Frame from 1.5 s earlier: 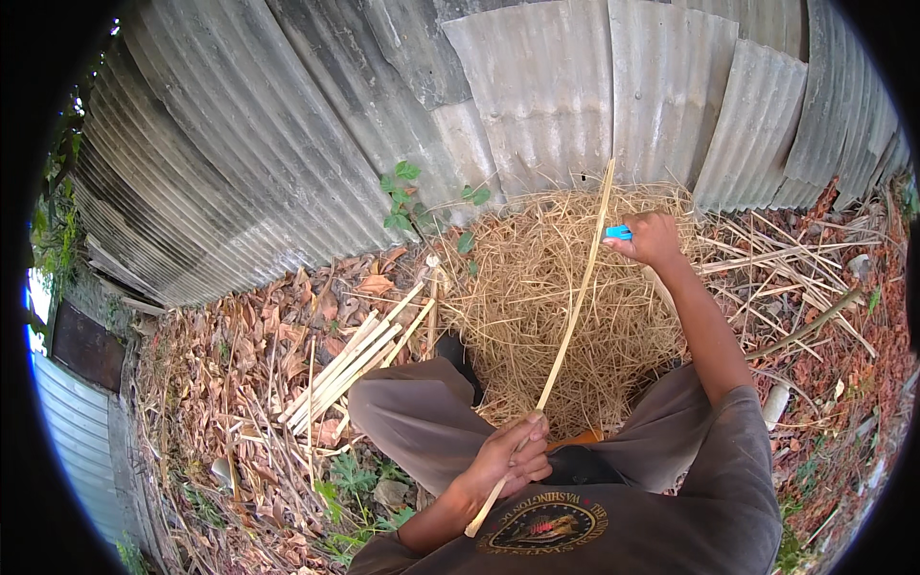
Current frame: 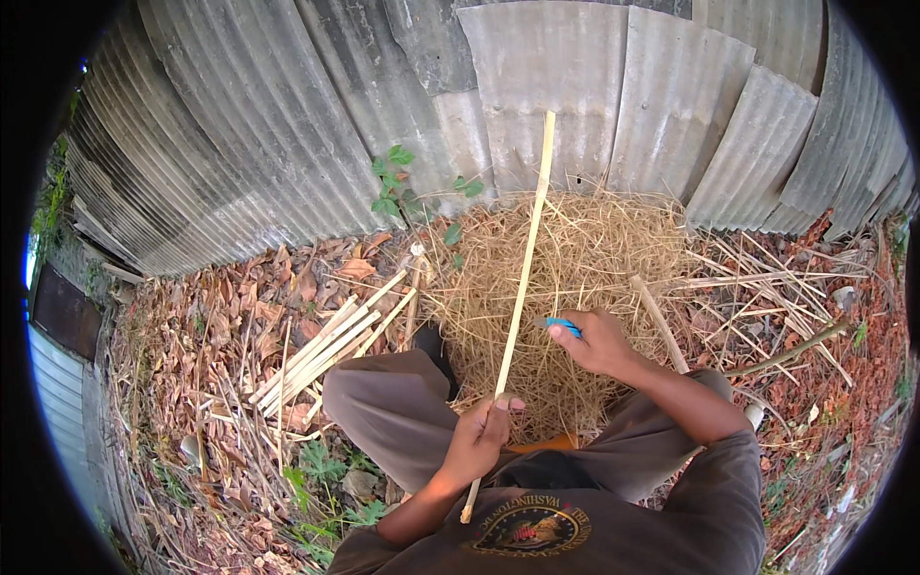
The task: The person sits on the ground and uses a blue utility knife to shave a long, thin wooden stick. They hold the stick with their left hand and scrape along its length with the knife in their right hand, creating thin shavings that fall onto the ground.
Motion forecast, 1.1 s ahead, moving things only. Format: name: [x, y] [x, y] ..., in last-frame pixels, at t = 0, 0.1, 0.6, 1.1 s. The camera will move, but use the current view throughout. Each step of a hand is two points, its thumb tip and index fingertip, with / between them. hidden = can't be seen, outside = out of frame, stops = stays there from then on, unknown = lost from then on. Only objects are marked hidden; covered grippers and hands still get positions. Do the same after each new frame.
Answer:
long thin wooden stick: [516, 318] [520, 315] [538, 325] [545, 342]
blue utility knife: [563, 326] [550, 334] [566, 295] [577, 269]
left hand: [503, 402]/[522, 410] [504, 404]/[522, 406] [522, 418]/[534, 417] [524, 430]/[530, 432]
right hand: [555, 322]/[576, 340] [536, 349]/[572, 337] [550, 302]/[584, 300] [556, 276]/[593, 276]

